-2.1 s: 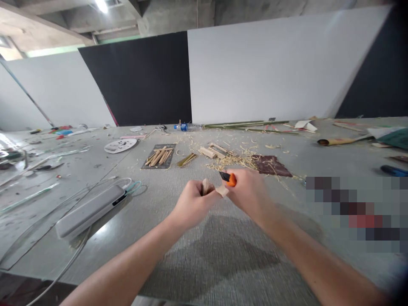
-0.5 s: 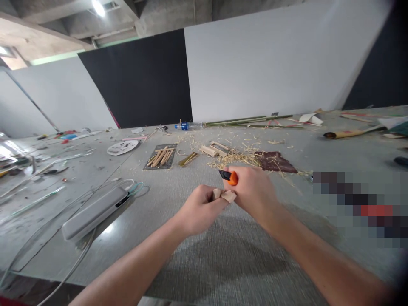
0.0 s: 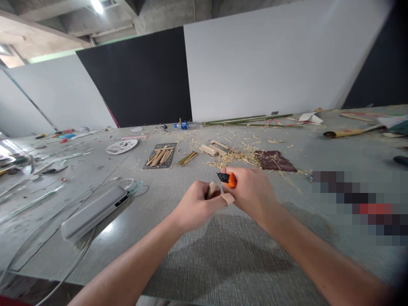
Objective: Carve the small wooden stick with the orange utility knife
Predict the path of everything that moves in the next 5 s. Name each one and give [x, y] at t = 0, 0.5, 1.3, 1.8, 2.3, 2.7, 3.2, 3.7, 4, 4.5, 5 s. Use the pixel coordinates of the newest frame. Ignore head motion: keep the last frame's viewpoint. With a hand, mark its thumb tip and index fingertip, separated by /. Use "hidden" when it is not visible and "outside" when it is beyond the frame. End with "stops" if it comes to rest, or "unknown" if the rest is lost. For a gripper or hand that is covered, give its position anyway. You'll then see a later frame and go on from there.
orange utility knife: [231, 180] [226, 182] [235, 174] [228, 183] [226, 185] [226, 185] [237, 173] [227, 182] [225, 184] [226, 182] [227, 178]
small wooden stick: [211, 190] [208, 187] [211, 191] [207, 187] [207, 188] [207, 189] [229, 205] [205, 185] [206, 187] stops
left hand: [236, 197]/[209, 203] [234, 194]/[203, 199] [239, 196]/[208, 204] [230, 196]/[202, 198] [231, 199]/[202, 198] [230, 199]/[202, 199] [246, 208]/[218, 214] [226, 193]/[198, 196] [227, 196]/[200, 197] [225, 193]/[201, 198] [234, 191]/[205, 199]
right hand: [226, 185]/[230, 188] [223, 189]/[227, 193] [234, 179]/[236, 184] [222, 189]/[227, 192] [223, 192]/[227, 195] [222, 193]/[227, 195] [236, 176]/[236, 180] [220, 187]/[225, 192] [220, 190]/[225, 194] [221, 189]/[227, 194] [224, 185]/[226, 188]

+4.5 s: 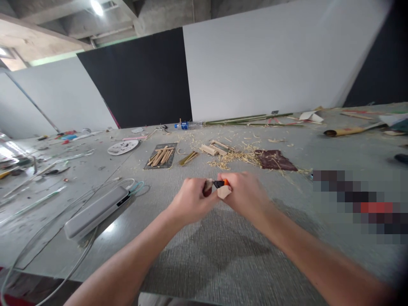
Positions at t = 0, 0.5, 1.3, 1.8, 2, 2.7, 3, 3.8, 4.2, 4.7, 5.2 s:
orange utility knife: [226, 182] [227, 178] [224, 183] [231, 175] [233, 175] [231, 179] [230, 179] [232, 178] [233, 176] [234, 176] [232, 179]
small wooden stick: [207, 186] [208, 189] [206, 187] [233, 206] [207, 185] [204, 198] [204, 198] [207, 195] [211, 191] [211, 179] [211, 178]
left hand: [225, 193]/[201, 198] [234, 191]/[205, 199] [231, 196]/[203, 198] [243, 210]/[219, 217] [225, 193]/[205, 199] [213, 191]/[213, 200] [208, 176]/[214, 199] [213, 183]/[219, 189] [217, 170]/[225, 184] [223, 171]/[218, 182] [225, 178]/[215, 187]
right hand: [222, 189]/[227, 194] [224, 185]/[226, 188] [223, 191]/[224, 194] [232, 179]/[232, 184] [233, 178]/[236, 185] [228, 183]/[235, 188] [228, 184]/[234, 189] [227, 181]/[233, 187] [224, 178]/[232, 187] [226, 179]/[234, 186] [225, 183]/[232, 188]

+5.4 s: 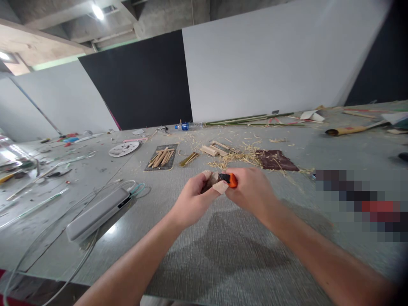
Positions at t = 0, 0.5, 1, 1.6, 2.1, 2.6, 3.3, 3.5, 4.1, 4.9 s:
orange utility knife: [232, 180] [230, 182] [239, 170] [231, 183] [228, 184] [236, 173] [231, 184] [230, 184] [229, 183] [236, 175]
small wooden stick: [210, 181] [209, 183] [209, 184] [210, 188] [209, 190] [208, 186] stops
left hand: [228, 181]/[212, 191] [227, 184]/[203, 194] [230, 183]/[205, 197] [235, 193]/[206, 199] [230, 194]/[204, 201] [226, 187]/[202, 198] [220, 189]/[203, 198] [224, 190]/[205, 199] [229, 191]/[203, 200] [226, 186]/[208, 198]
right hand: [226, 184]/[231, 188] [227, 185]/[227, 188] [236, 174]/[239, 181] [224, 189]/[229, 191] [222, 190]/[229, 196] [234, 176]/[238, 183] [226, 187]/[229, 190] [224, 187]/[227, 189] [224, 188]/[228, 193] [233, 178]/[237, 184]

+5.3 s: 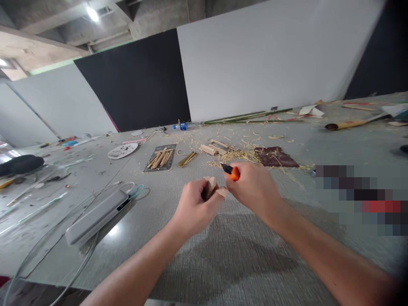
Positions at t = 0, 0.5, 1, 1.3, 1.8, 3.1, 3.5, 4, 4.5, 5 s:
orange utility knife: [234, 173] [234, 174] [233, 174] [234, 173] [234, 174] [239, 172] [237, 173] [227, 191] [231, 190] [233, 189]
small wooden stick: [210, 188] [210, 180] [211, 181] [209, 179] [210, 176] [203, 174] [203, 176] [170, 216] [177, 211] [187, 212]
left hand: [225, 190]/[206, 200] [218, 179]/[219, 194] [210, 180]/[219, 194] [218, 179]/[213, 186] [218, 175]/[213, 185] [210, 173]/[207, 168] [212, 176]/[212, 163] [174, 211]/[177, 204] [184, 207]/[188, 219] [195, 211]/[189, 229]
right hand: [231, 178]/[237, 183] [233, 180]/[237, 183] [231, 180]/[235, 184] [232, 179]/[236, 183] [232, 178]/[236, 184] [230, 172]/[242, 179] [227, 173]/[241, 181] [209, 199]/[225, 194] [219, 190]/[225, 197] [218, 188]/[223, 201]

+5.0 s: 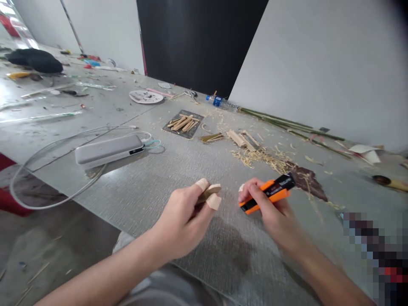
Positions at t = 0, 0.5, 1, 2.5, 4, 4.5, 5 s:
orange utility knife: [268, 194] [270, 204] [254, 211] [259, 197] [257, 192] [238, 203] [258, 195]
small wooden stick: [209, 193] [212, 195] [216, 199] [206, 208] [209, 217] [215, 228] [162, 181]
left hand: [220, 196]/[206, 210] [218, 199]/[208, 213] [222, 202]/[219, 217] [231, 215]/[199, 222] [239, 227]/[201, 231] [235, 236]/[207, 243] [165, 173]/[169, 199]
right hand: [249, 185]/[245, 199] [249, 200]/[252, 199] [241, 220]/[238, 209] [245, 201]/[254, 206] [247, 195]/[256, 201] [228, 206]/[239, 208] [244, 196]/[257, 204]

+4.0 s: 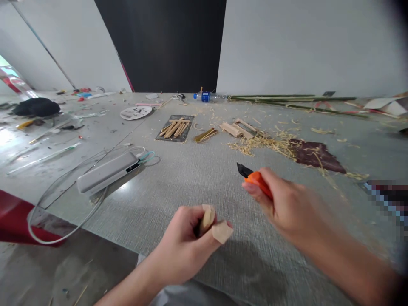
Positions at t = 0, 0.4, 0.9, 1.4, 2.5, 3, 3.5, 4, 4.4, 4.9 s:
orange utility knife: [257, 182] [240, 197] [258, 184] hidden [225, 210] [226, 212] [225, 213] [227, 212] [228, 207] [243, 197]
small wooden stick: [207, 220] [216, 230] [148, 195] [181, 196] [202, 211] [203, 213] [203, 211] [204, 212] [202, 209] [201, 209]
left hand: [238, 224]/[202, 236] [237, 236]/[211, 248] [150, 186]/[157, 211] [184, 191]/[188, 202] [224, 225]/[198, 231] [224, 228]/[198, 232] [226, 227]/[198, 232] [228, 227]/[199, 235] [223, 218]/[197, 229] [216, 212]/[197, 227]
right hand: [245, 187]/[259, 191] [230, 203]/[243, 202] [242, 189]/[260, 195] unknown

